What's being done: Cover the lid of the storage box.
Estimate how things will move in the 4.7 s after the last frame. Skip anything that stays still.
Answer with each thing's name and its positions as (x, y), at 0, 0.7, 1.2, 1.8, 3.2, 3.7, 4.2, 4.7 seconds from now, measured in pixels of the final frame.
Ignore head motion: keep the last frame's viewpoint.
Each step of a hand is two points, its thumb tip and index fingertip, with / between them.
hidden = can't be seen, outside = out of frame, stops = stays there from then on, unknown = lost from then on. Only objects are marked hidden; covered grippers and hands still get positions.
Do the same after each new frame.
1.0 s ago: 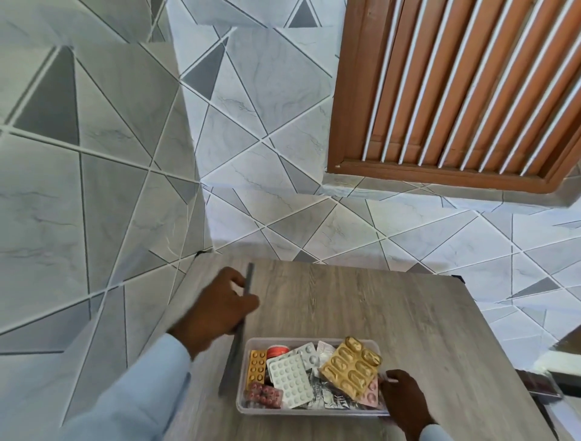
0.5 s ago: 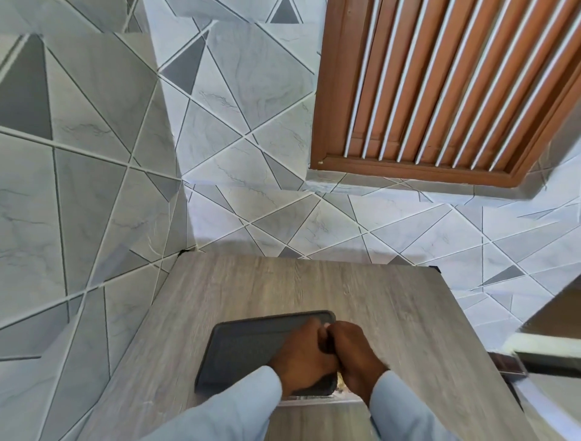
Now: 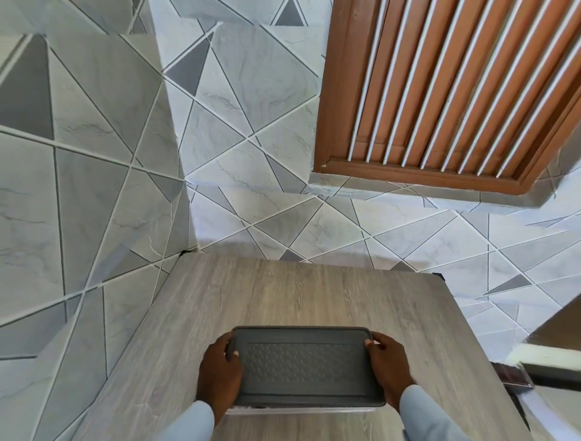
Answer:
dark grey rectangular lid: (304, 367) (301, 371) (303, 364) (303, 367) (298, 369) (299, 369) (293, 373) (295, 377)
right hand: (368, 341)/(361, 337) (366, 341)/(360, 341) (368, 339)/(362, 352) (374, 349)/(368, 338) (326, 343)/(326, 333) (318, 340)/(320, 333) (318, 335)/(325, 336) (346, 349)/(348, 343)

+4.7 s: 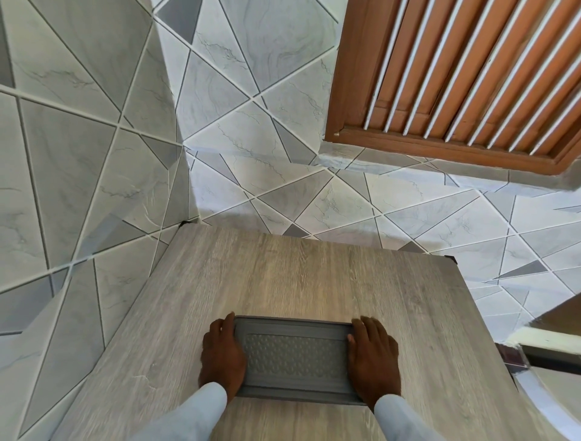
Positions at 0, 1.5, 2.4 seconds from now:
left hand: (231, 342)/(229, 312) (320, 360)/(313, 323) (265, 344)/(258, 310)
right hand: (351, 334)/(352, 326) (329, 351)/(337, 319) (336, 348)/(357, 318)

